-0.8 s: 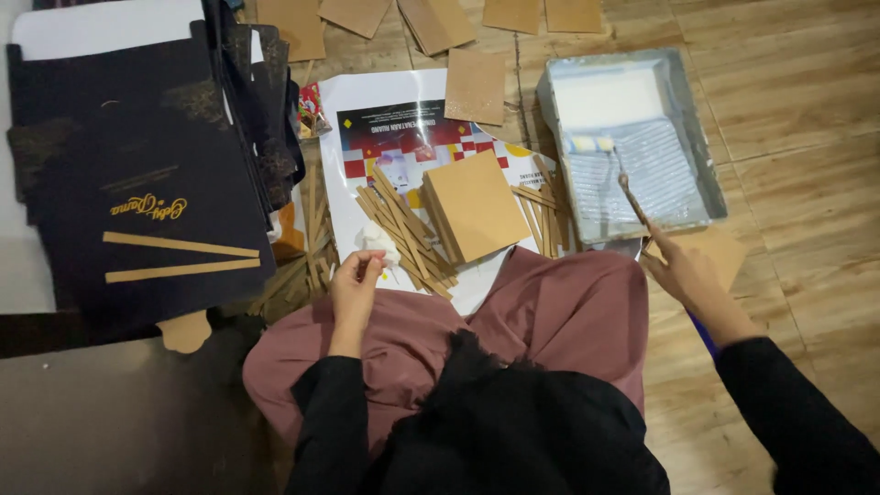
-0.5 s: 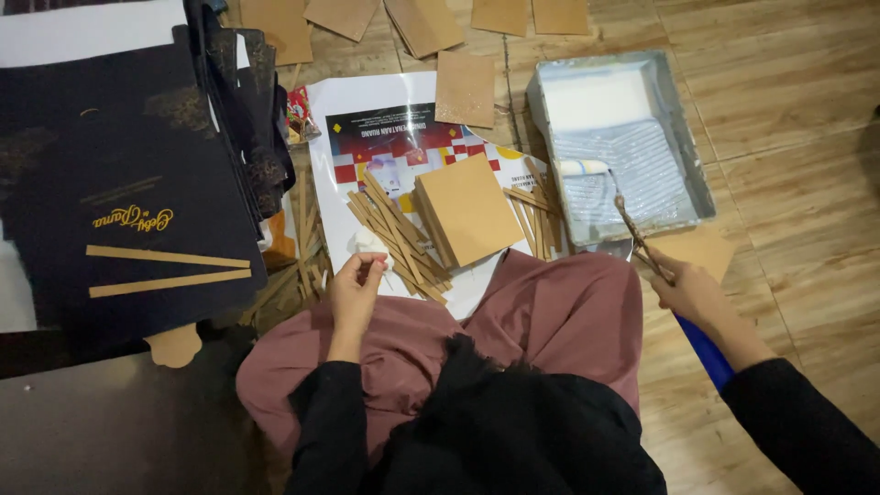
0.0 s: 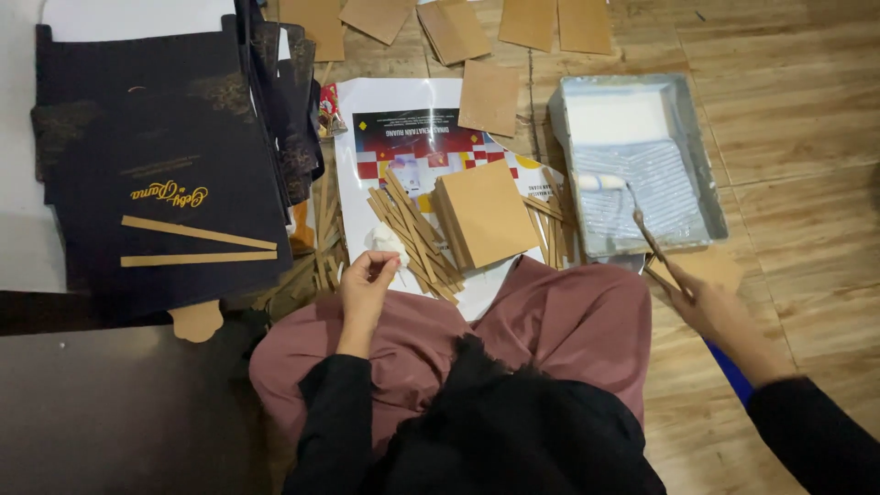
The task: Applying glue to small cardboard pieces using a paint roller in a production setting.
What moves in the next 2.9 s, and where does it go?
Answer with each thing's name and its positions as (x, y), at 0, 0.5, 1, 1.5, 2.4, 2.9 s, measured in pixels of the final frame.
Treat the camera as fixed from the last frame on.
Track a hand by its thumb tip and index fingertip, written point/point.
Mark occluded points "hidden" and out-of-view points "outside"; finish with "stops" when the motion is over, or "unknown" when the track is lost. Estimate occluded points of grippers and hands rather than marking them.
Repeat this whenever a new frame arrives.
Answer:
paint roller with blue handle: (663, 260) (656, 252) stops
brown rectangular cardboard piece: hidden (374, 189) (375, 187) (478, 196) (486, 210) (482, 211)
left hand: (395, 261)/(397, 259) (372, 252)/(375, 246) (366, 215)/(327, 190) (440, 230)/(439, 232) (473, 262)/(456, 230) (475, 266)/(459, 235)
right hand: (670, 291)/(668, 260) (661, 265)/(689, 236) (645, 277)/(669, 234) (528, 238)/(533, 207) (509, 225)/(524, 197) (512, 218)/(518, 197)

